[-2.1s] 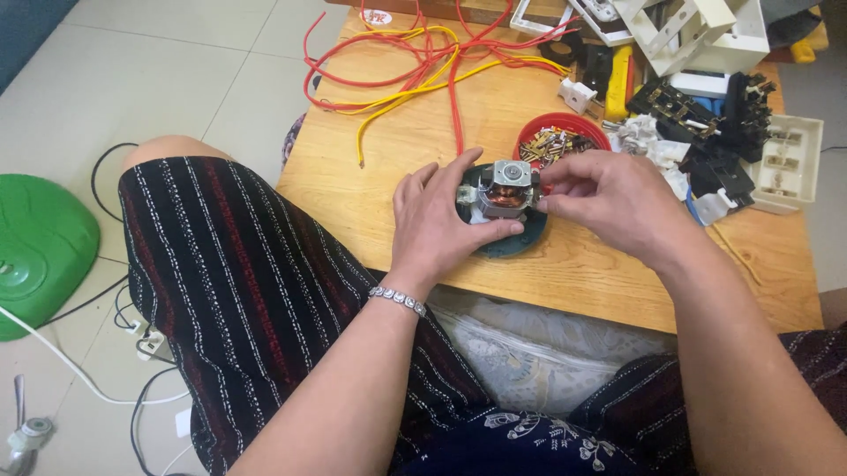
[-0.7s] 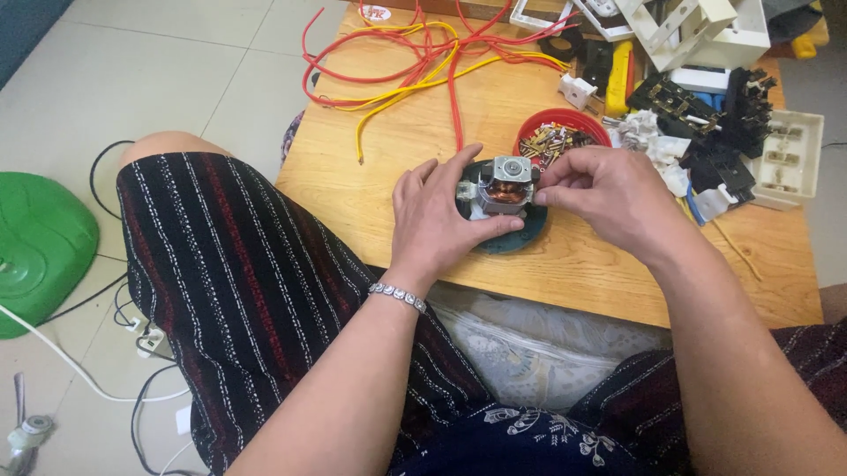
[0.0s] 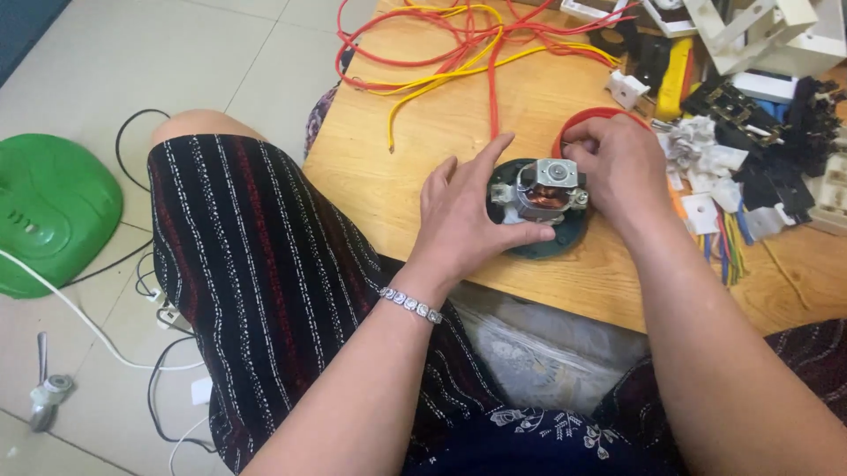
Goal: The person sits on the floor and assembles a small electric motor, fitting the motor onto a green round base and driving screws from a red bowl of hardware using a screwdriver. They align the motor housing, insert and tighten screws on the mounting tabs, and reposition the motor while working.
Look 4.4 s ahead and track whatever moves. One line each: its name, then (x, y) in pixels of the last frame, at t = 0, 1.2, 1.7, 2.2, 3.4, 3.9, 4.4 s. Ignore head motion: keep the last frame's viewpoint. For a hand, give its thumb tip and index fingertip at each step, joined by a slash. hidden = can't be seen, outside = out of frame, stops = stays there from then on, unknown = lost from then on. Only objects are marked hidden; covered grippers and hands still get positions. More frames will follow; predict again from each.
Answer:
left hand: (546, 244)/(507, 138) (495, 141)/(479, 123) (492, 145)/(480, 129) (496, 147)/(482, 130) (523, 162)/(525, 150) (491, 130)/(487, 128) (485, 125)/(480, 124)
right hand: (572, 153)/(572, 144) (567, 164)/(566, 158) (570, 159)/(569, 156) (567, 165)/(565, 158) (571, 150)/(571, 144) (576, 178)/(574, 167) (577, 186)/(577, 177)

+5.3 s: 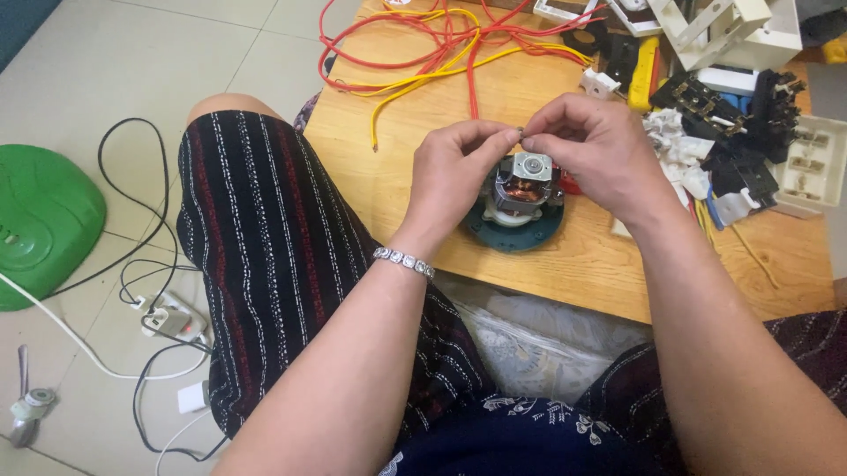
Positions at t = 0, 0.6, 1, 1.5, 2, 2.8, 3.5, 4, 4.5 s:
small metal screw: (520, 134) (478, 172) (481, 172) (481, 154) (485, 164) (486, 169) (484, 170) hidden hidden
left hand: (513, 139)/(514, 136) (466, 172)/(467, 175) (471, 177)/(468, 172) (480, 160)/(482, 144) (475, 166)/(492, 151) (473, 170)/(489, 155) (467, 174)/(485, 160) (475, 174)/(490, 160) (460, 161)/(470, 145)
right hand: (533, 148)/(528, 135) (563, 149)/(550, 138) (555, 165)/(542, 154) stops

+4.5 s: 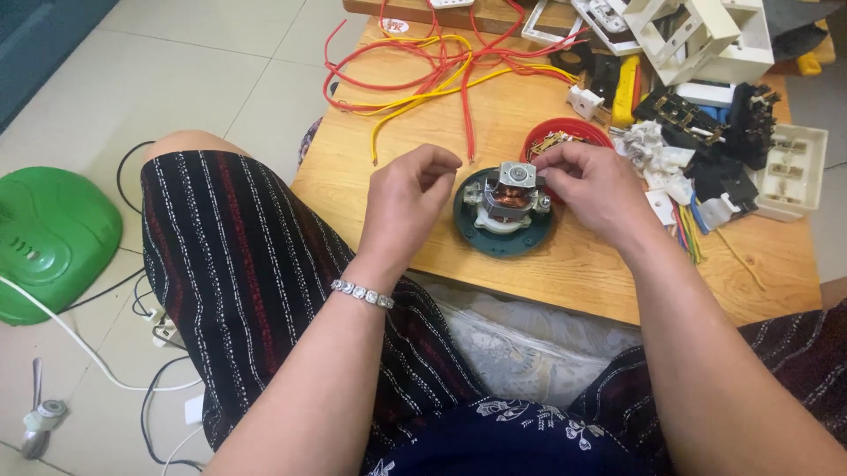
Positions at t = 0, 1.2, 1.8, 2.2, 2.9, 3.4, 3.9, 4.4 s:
left hand: (450, 181)/(460, 165) (471, 185)/(479, 177) (464, 181)/(462, 174) (469, 191)/(467, 183) (465, 197)/(466, 188) (464, 197)/(472, 187) (471, 196)/(471, 187) (465, 194)/(473, 177)

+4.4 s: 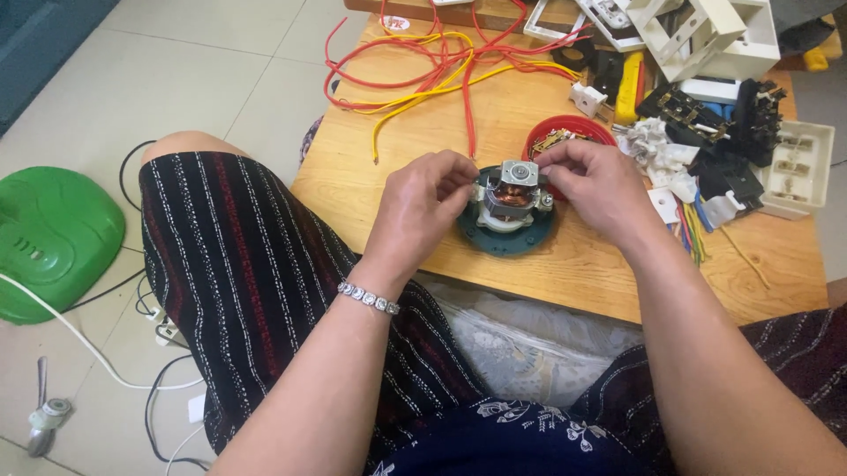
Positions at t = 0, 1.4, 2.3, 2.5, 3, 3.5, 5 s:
left hand: (469, 195)/(477, 178) (474, 200)/(486, 175) (474, 197)/(480, 169) (470, 197)/(481, 166) (471, 196)/(485, 162) stops

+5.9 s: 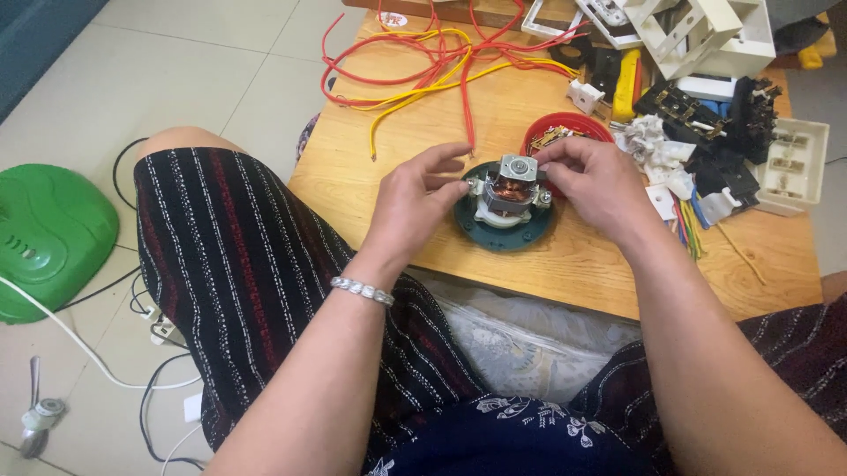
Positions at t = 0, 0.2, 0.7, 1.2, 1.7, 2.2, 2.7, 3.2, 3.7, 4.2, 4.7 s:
electric motor on green round base: (506, 201) (504, 200) (509, 204) (508, 208) (501, 205) (492, 166) (486, 156) (477, 145) stops
orange screwdriver: hidden hidden hidden hidden hidden hidden (615, 167) (640, 155) (595, 170) (570, 176) (537, 177)
left hand: (464, 191)/(468, 149) (470, 204)/(469, 172) (483, 215)/(477, 183) (475, 185)/(461, 191) (511, 163)/(472, 179) (531, 207)/(460, 116) (517, 207)/(457, 109) (523, 187)/(434, 89) (523, 182)/(431, 86) (519, 187)/(433, 90) (521, 179)/(435, 90)
right hand: (547, 175)/(535, 164) (549, 174)/(536, 163) (559, 169)/(546, 159) (553, 181)/(557, 194) (528, 164)/(536, 203) (513, 161)/(530, 126) (625, 198)/(639, 193) (643, 187)/(644, 176) (615, 180)/(593, 171) (566, 207)/(568, 179) (550, 199)/(538, 190)

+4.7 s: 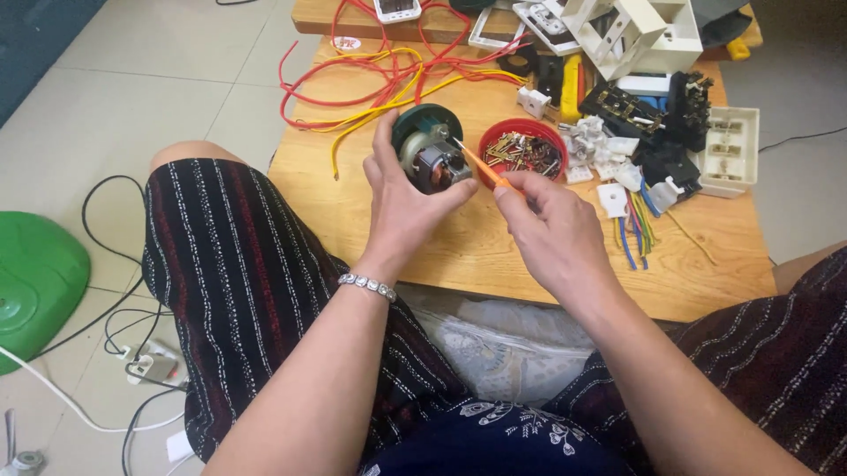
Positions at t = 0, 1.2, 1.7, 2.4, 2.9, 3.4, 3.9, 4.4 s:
electric motor on green round base: (431, 151) (442, 158) stops
orange screwdriver: (490, 175) (495, 190) (494, 180) (501, 189) (507, 199) (496, 188) (508, 200) (502, 185)
left hand: (476, 178)/(392, 100) (482, 192)/(410, 107) (483, 198)/(414, 108) unknown
right hand: (501, 194)/(493, 187) (510, 189)/(507, 200) (508, 197)/(508, 202) (505, 190)/(501, 187) stops

